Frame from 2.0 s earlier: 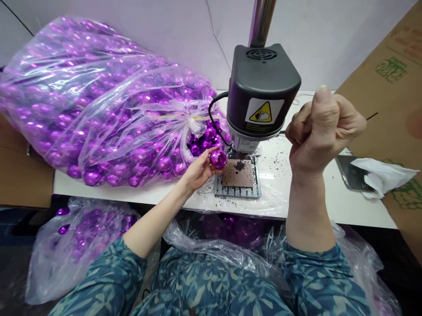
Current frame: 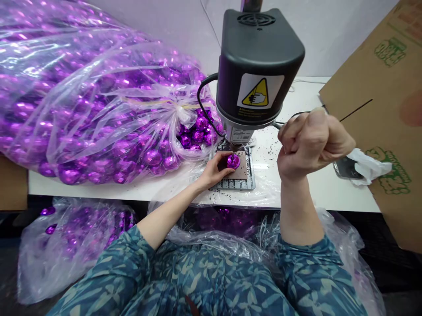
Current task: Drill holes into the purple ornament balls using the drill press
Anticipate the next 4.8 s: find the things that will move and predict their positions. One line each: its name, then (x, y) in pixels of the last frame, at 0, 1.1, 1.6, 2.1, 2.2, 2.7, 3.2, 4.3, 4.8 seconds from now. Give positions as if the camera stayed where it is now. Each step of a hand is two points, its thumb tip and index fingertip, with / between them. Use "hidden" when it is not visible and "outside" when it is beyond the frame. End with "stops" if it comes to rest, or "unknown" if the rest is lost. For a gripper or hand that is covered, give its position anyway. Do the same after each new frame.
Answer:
shiny purple ornament ball: hidden hidden hidden (198, 143) (198, 140) (218, 155) (222, 155) (233, 161) (232, 162)
left hand: (236, 169)/(232, 155) (236, 175)/(229, 163) (204, 155)/(207, 153) (206, 149)/(202, 136) (205, 145)/(200, 134) (211, 148)/(218, 148) (223, 156)/(219, 146) (236, 170)/(231, 154) (237, 170)/(231, 155)
right hand: (315, 110)/(303, 150) (324, 46)/(310, 111) (330, 54)/(305, 112) (331, 59)/(302, 118) (331, 61)/(302, 119) (329, 69)/(302, 123) (331, 70)/(303, 122) (335, 107)/(298, 149) (295, 150)/(279, 167)

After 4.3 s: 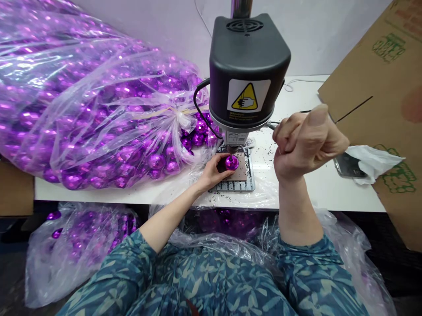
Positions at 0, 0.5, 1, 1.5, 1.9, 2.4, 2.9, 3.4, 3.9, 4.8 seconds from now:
shiny purple ornament ball: (231, 162) (231, 163) (228, 187) hidden hidden hidden hidden hidden hidden hidden
shiny purple ornament ball: hidden hidden hidden hidden (198, 143) (220, 160) (229, 162) (231, 163) (231, 163) (223, 226)
metal drill press lever: (272, 126) (269, 134) (273, 116) (273, 115) (274, 114) (274, 117) (274, 118) (271, 124) (269, 131) (273, 119)
left hand: (235, 172)/(230, 156) (236, 172)/(230, 157) (234, 199)/(230, 184) (204, 146)/(205, 139) (199, 140)/(200, 133) (223, 165)/(218, 153) (232, 170)/(229, 156) (236, 171)/(230, 156) (236, 171)/(230, 157) (224, 206)/(221, 192)
right hand: (322, 108)/(292, 150) (288, 151)/(275, 169) (317, 34)/(304, 97) (317, 28)/(294, 99) (327, 28)/(293, 99) (355, 32)/(312, 98) (319, 40)/(300, 101) (316, 94)/(296, 145) (288, 143)/(283, 163) (319, 41)/(297, 107)

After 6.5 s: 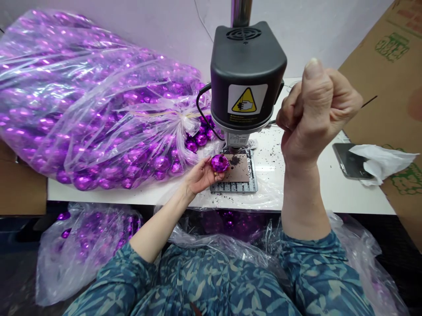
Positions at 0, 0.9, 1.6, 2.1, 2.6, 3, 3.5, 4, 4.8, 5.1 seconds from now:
shiny purple ornament ball: (220, 163) (234, 164) (233, 164) (233, 164) (225, 241) hidden hidden hidden hidden hidden
shiny purple ornament ball: hidden hidden hidden hidden hidden (205, 136) (227, 169) (227, 164) (234, 164) (234, 164)
metal drill press lever: (273, 122) (273, 122) (270, 131) (271, 129) (272, 120) (273, 120) (274, 121) (276, 122) (273, 124) (271, 128)
left hand: (216, 156)/(223, 158) (238, 172)/(233, 158) (238, 172)/(232, 160) (238, 171)/(232, 159) (220, 173)/(219, 169) (209, 147)/(208, 133) (227, 177)/(229, 159) (229, 172)/(230, 159) (237, 173)/(233, 159) (238, 173)/(233, 160)
right hand: (311, 65)/(296, 111) (313, 65)/(295, 116) (294, 141)/(285, 162) (292, 126)/(287, 157) (311, 58)/(293, 112) (314, 57)/(293, 113) (316, 56)/(296, 115) (315, 63)/(292, 114) (312, 86)/(299, 135) (296, 132)/(292, 159)

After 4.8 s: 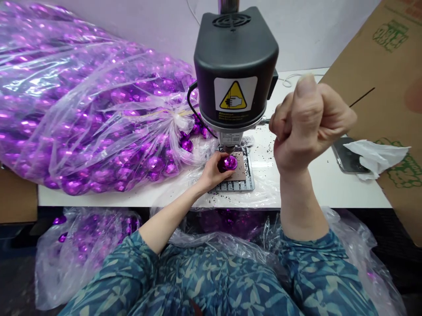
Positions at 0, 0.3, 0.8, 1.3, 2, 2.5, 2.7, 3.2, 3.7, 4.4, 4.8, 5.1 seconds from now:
shiny purple ornament ball: (230, 162) (230, 162) (230, 163) (226, 208) hidden hidden hidden hidden hidden hidden hidden hidden
shiny purple ornament ball: hidden hidden hidden hidden (200, 126) (216, 156) (222, 159) (230, 163) (229, 162) (229, 163) (231, 197) (226, 222)
metal drill press lever: (266, 121) (265, 125) (263, 132) (265, 112) (267, 114) (266, 117) (267, 118) (267, 118) (265, 125) (263, 132) (266, 117) (265, 118)
left hand: (234, 171)/(229, 157) (234, 171)/(229, 158) (234, 171)/(226, 157) (233, 217)/(228, 198) (206, 129)/(206, 125) (218, 158)/(213, 149) (227, 164)/(220, 153) (231, 171)/(227, 156) (231, 171)/(226, 156) (232, 172)/(227, 156) (236, 204)/(233, 190) (216, 183)/(217, 174)
right hand: (306, 77)/(294, 132) (291, 129)/(288, 157) (272, 153)/(280, 170) (301, 26)/(294, 96) (307, 26)/(292, 99) (309, 31)/(292, 101) (308, 39)/(294, 105) (313, 41)/(296, 108) unknown

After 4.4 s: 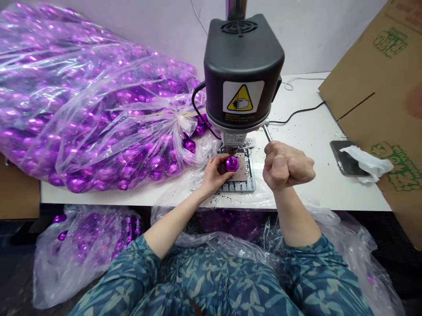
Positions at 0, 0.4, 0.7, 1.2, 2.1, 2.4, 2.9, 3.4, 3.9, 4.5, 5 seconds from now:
shiny purple ornament ball: (231, 163) (233, 198) (227, 222) hidden hidden hidden hidden hidden hidden hidden hidden
shiny purple ornament ball: (190, 146) (190, 146) (190, 146) (194, 142) (222, 158) (226, 161) (231, 163) (231, 164) (231, 163) (230, 164) (227, 216)
metal drill press lever: (267, 133) (271, 119) (270, 120) (271, 120) (270, 122) (271, 123) (271, 123) (269, 124) (267, 128) (267, 134) (270, 120)
left hand: (233, 172)/(229, 157) (237, 204)/(235, 190) (217, 183)/(219, 175) (197, 148)/(198, 142) (220, 156)/(221, 149) (229, 165)/(222, 151) (233, 171)/(228, 155) (235, 173)/(229, 156) (235, 172)/(229, 157) (235, 172)/(229, 157) (235, 230)/(237, 208)
right hand: (274, 153)/(283, 170) (311, 48)/(297, 110) (310, 59)/(291, 115) (313, 63)/(293, 119) (311, 74)/(293, 125) (310, 75)/(297, 126) (309, 79)/(298, 127) (311, 96)/(298, 141) (298, 129)/(295, 158) (274, 152)/(281, 170) (306, 58)/(293, 113)

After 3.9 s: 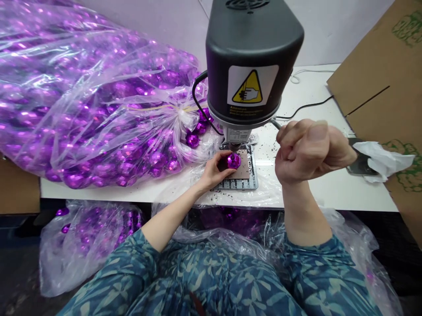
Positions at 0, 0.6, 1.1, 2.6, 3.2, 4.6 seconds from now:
shiny purple ornament ball: (233, 161) (232, 162) (228, 218) hidden hidden hidden
shiny purple ornament ball: (192, 140) (192, 140) (192, 140) (229, 155) (233, 160) (234, 160)
metal drill press lever: (276, 124) (274, 130) (280, 114) (279, 117) (279, 118) (275, 127)
left hand: (237, 170)/(231, 153) (237, 170)/(231, 154) (237, 229)/(238, 207) (230, 160)/(227, 148) (235, 168)/(232, 153) (237, 169)/(231, 153)
right hand: (313, 125)/(304, 158) (282, 150)/(288, 169) (333, 36)/(307, 107) (333, 61)/(309, 122) (334, 58)/(311, 123) (289, 146)/(293, 166)

